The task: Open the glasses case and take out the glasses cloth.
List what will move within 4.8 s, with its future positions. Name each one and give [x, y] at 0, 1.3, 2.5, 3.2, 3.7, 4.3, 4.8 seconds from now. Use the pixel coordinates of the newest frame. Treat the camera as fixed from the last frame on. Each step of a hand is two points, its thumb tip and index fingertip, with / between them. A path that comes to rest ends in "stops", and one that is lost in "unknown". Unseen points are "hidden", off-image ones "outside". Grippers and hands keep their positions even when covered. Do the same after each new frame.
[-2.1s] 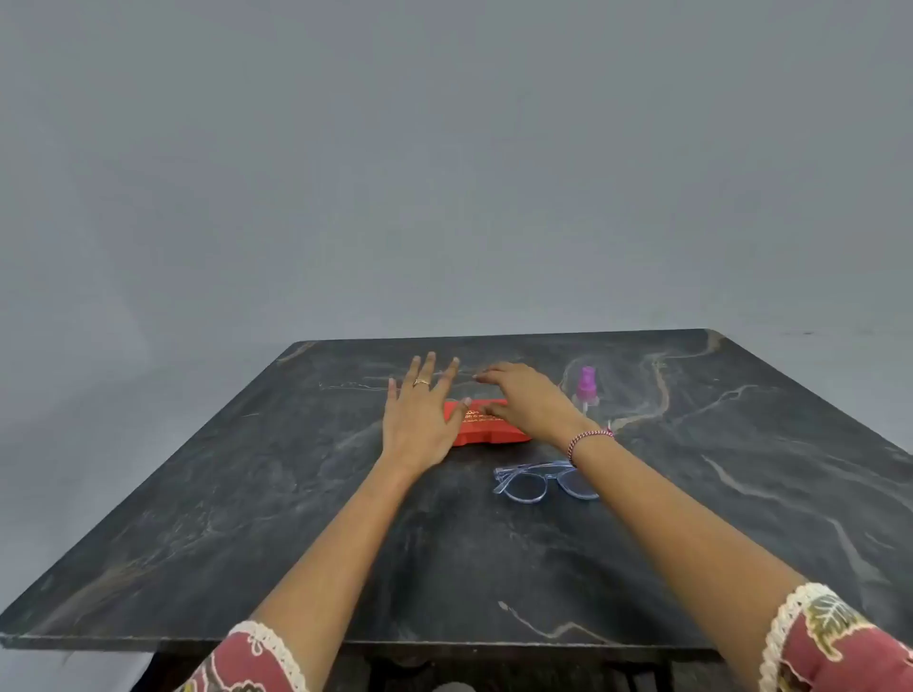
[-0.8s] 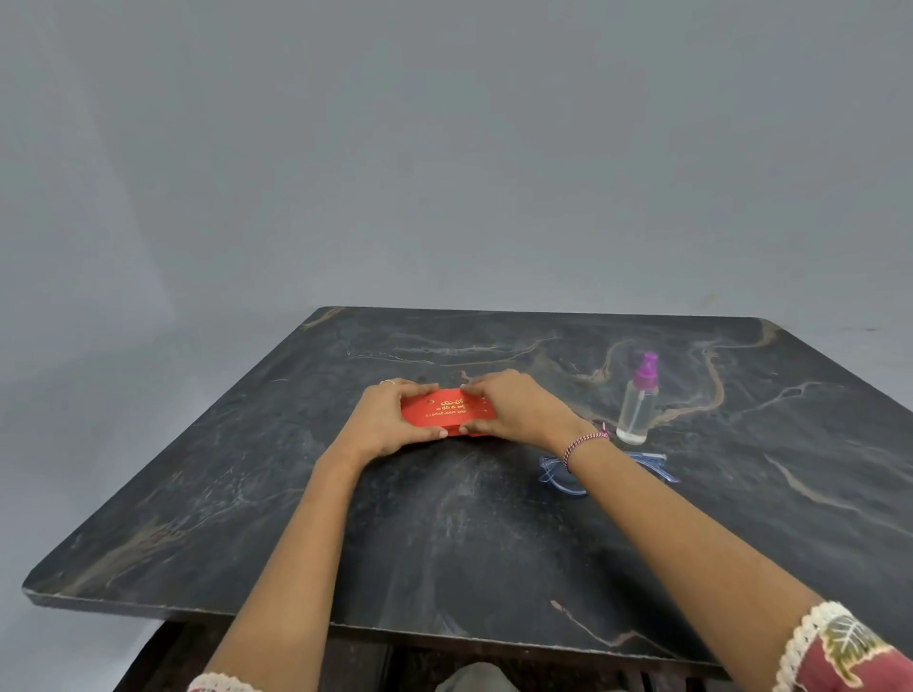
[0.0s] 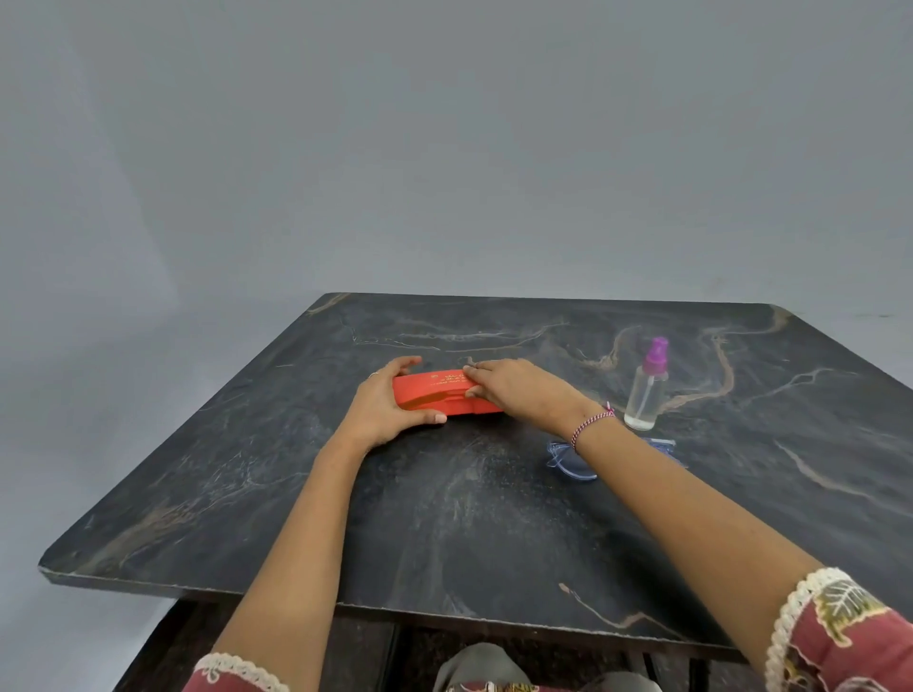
yellow glasses cloth: hidden [457, 399] [457, 398] [456, 395] [467, 390] [485, 387] [481, 434]
left hand: [448, 416]/[424, 357] [435, 421]/[407, 370] [393, 388]/[399, 402] [388, 384]/[397, 396] [409, 375]/[409, 379] [426, 379]/[418, 379] [471, 422]/[458, 400]
right hand: [466, 387]/[465, 365] [470, 330]/[461, 327] [512, 385]/[510, 379] [530, 378]/[511, 376] [514, 363]/[514, 361] [531, 348]/[533, 341] [485, 369]/[476, 344]

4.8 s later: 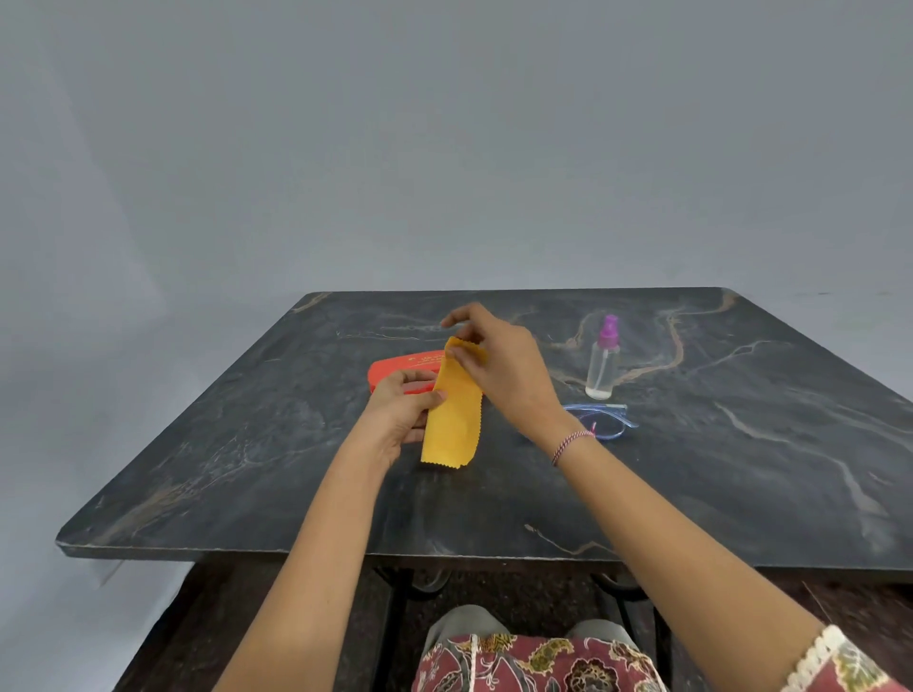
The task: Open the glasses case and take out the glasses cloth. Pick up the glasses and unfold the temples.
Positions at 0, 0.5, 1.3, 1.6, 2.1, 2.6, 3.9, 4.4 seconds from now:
yellow glasses cloth: [455, 405] [444, 404] [425, 428] [423, 441] [420, 434] stops
left hand: [446, 396]/[434, 378] [431, 380]/[427, 359] [412, 432]/[413, 410] [417, 442]/[415, 422] [518, 387]/[522, 385] [527, 403]/[536, 401] [541, 410]/[537, 403] [536, 383]/[531, 379]
right hand: [455, 346]/[446, 324] [458, 373]/[457, 364] [433, 436]/[434, 398] [432, 439]/[436, 419] [549, 385]/[543, 375] [602, 406]/[597, 396] [633, 386]/[628, 384] [633, 381]/[628, 376]

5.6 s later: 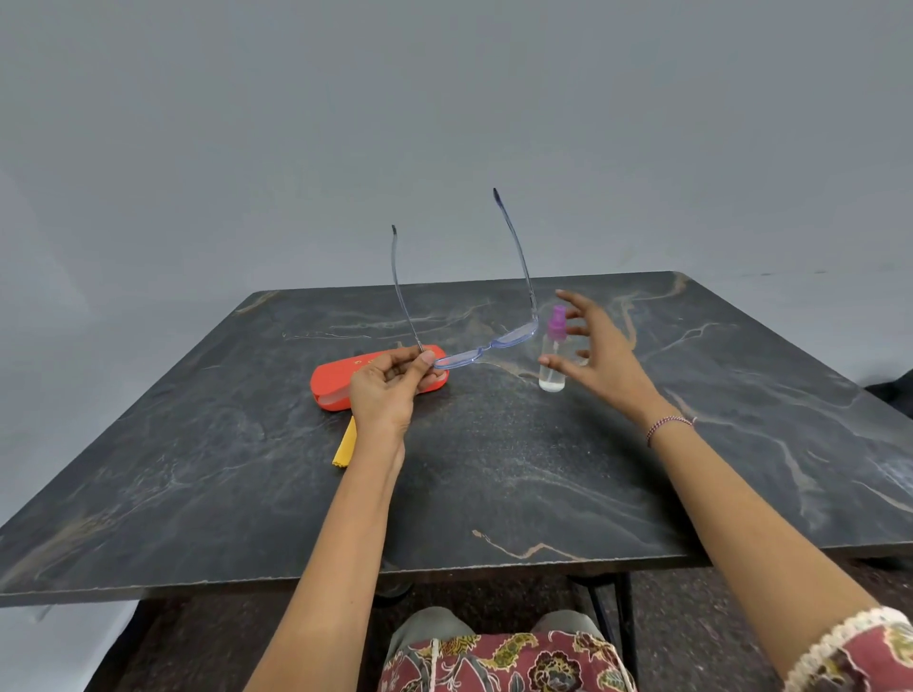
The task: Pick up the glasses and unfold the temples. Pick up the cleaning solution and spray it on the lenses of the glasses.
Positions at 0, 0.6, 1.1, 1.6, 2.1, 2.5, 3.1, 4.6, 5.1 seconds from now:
blue-framed glasses: [485, 347] [493, 324] [507, 313] [515, 315] [528, 320] [528, 318] [526, 317] [531, 323] [525, 330]
clear spray bottle with purple cap: [553, 351] [568, 340] [585, 353] [559, 344] [564, 341] [570, 336] [595, 333] [616, 335] [595, 350]
left hand: [429, 356]/[426, 352] [439, 332]/[436, 329] [457, 317]/[457, 314] [472, 313]/[469, 309] [485, 317]/[480, 311] [487, 318]/[480, 310] [485, 316]/[478, 309] [482, 331]/[479, 334] [475, 333]/[470, 331]
right hand: [540, 358]/[559, 292] [553, 350]/[587, 297] [577, 338]/[551, 299] [531, 350]/[535, 305] [544, 341]/[548, 311] [549, 339]/[554, 300] [587, 336]/[587, 300] [594, 323]/[612, 295] [580, 347]/[601, 303]

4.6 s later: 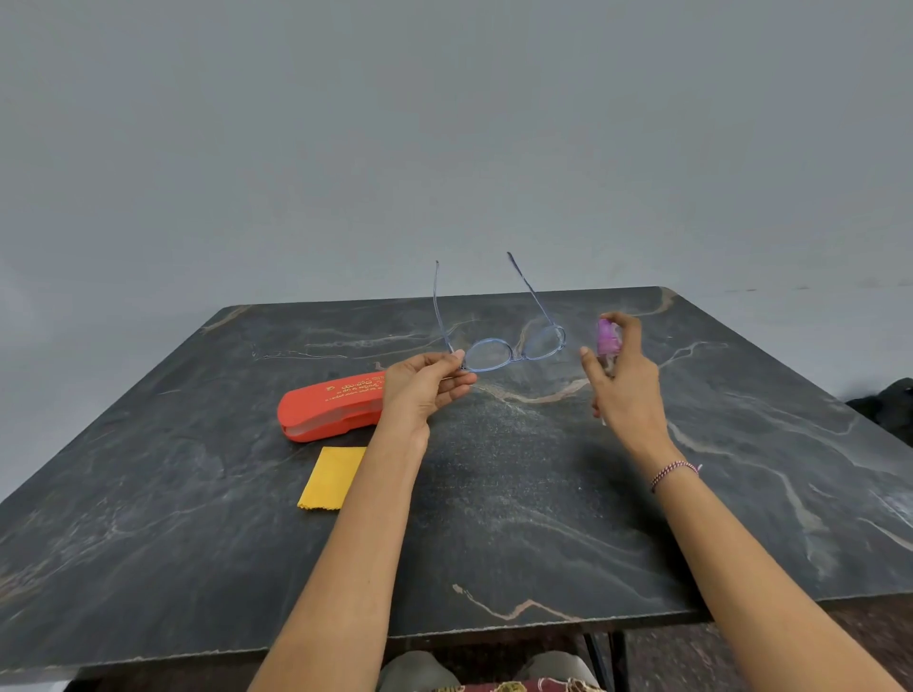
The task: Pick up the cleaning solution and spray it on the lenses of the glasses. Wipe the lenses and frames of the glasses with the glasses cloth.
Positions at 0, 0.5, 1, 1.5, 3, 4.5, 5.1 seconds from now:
yellow glasses cloth: [334, 478] [334, 478] [334, 478] [334, 478] [435, 412] [452, 339] [439, 340]
blue-framed glasses: [515, 351] [509, 358] [481, 354] [363, 351] [453, 331] [465, 330] [456, 323]
clear spray bottle with purple cap: [606, 361] [584, 376] [580, 379] [570, 375] stops
left hand: [464, 355]/[460, 359] [455, 357]/[450, 355] [429, 352]/[421, 352] [299, 356]/[293, 352] [400, 328]/[396, 326] [425, 331]/[437, 326] [418, 336]/[434, 321]
right hand: [583, 346]/[601, 317] [568, 371]/[589, 325] [549, 380]/[593, 316] [490, 353]/[494, 338] [429, 412]/[410, 388] [454, 341]/[450, 327] [443, 351]/[441, 335]

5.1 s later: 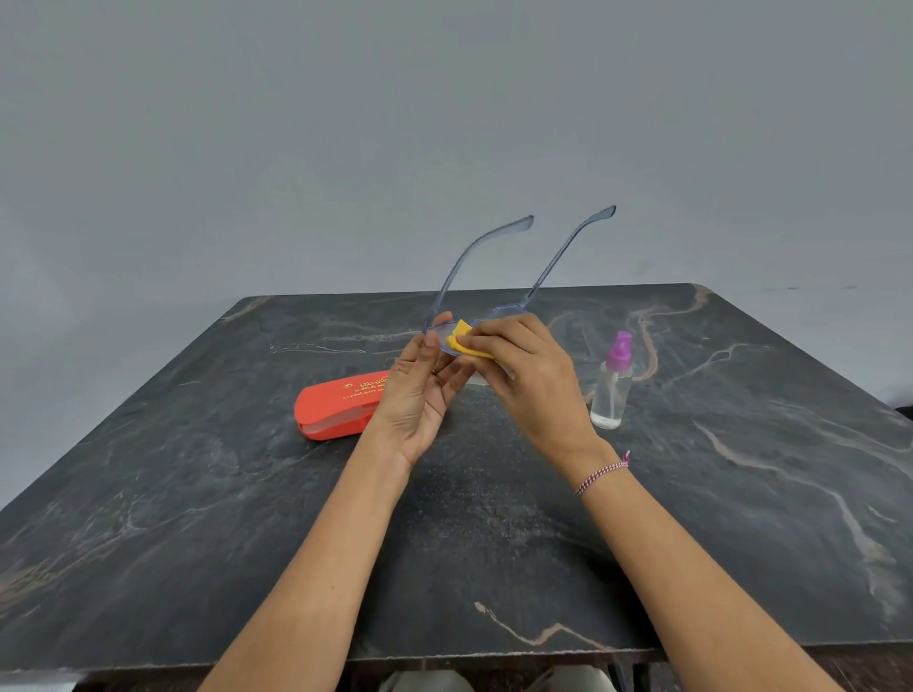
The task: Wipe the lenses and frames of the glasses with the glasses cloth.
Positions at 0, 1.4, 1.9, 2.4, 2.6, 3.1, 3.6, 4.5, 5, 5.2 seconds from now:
yellow glasses cloth: [465, 340] [444, 335] [463, 326] [448, 340] [461, 347] [457, 339] [451, 333] [478, 348] [476, 360] [463, 340]
blue-framed glasses: [484, 321] [477, 323] [490, 334] [470, 321] [471, 322] [480, 329] [481, 335] [480, 332] [466, 326] [475, 328]
left hand: [444, 335]/[459, 318] [447, 347]/[461, 326] [459, 353]/[474, 328] [446, 348]/[457, 319] [443, 347]/[456, 317] [453, 352]/[464, 324] stops
right hand: [468, 350]/[466, 333] [477, 357]/[447, 329] [485, 342]/[460, 326] [461, 360]/[438, 332] [474, 357]/[453, 332] [471, 357]/[448, 326] [474, 353]/[447, 327] [481, 349]/[465, 333] [478, 361]/[465, 346] [479, 351]/[463, 325]

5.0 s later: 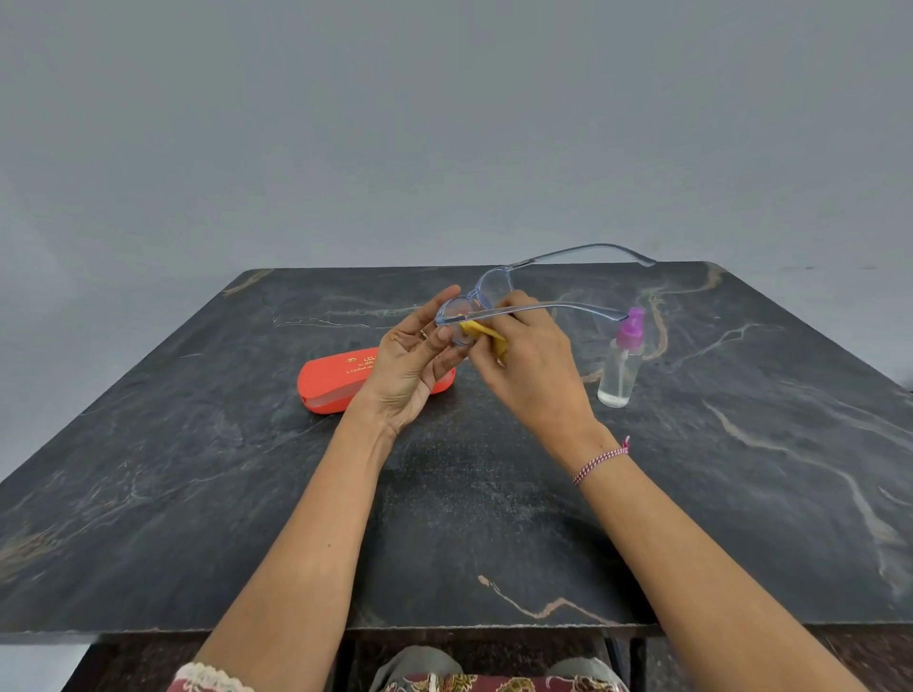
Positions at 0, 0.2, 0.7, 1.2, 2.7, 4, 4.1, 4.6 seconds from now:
yellow glasses cloth: [484, 334] [470, 313] [465, 321] [451, 323] [449, 317] [470, 304] [473, 301] [463, 308]
blue-framed glasses: [474, 298] [483, 301] [474, 302] [464, 299] [471, 297] [491, 325] [489, 320] [479, 297]
left hand: [460, 328]/[468, 291] [463, 329]/[473, 295] [452, 322]/[466, 300] [435, 314]/[450, 295] [435, 311]/[455, 301] [468, 340]/[481, 316] [466, 335]/[477, 310] [450, 320]/[458, 289]
right hand: [485, 335]/[472, 320] [486, 326]/[470, 298] [470, 330]/[458, 310] [467, 332]/[444, 312] [463, 337]/[442, 309] [499, 319]/[460, 300] [498, 318]/[470, 292] [475, 331]/[456, 294]

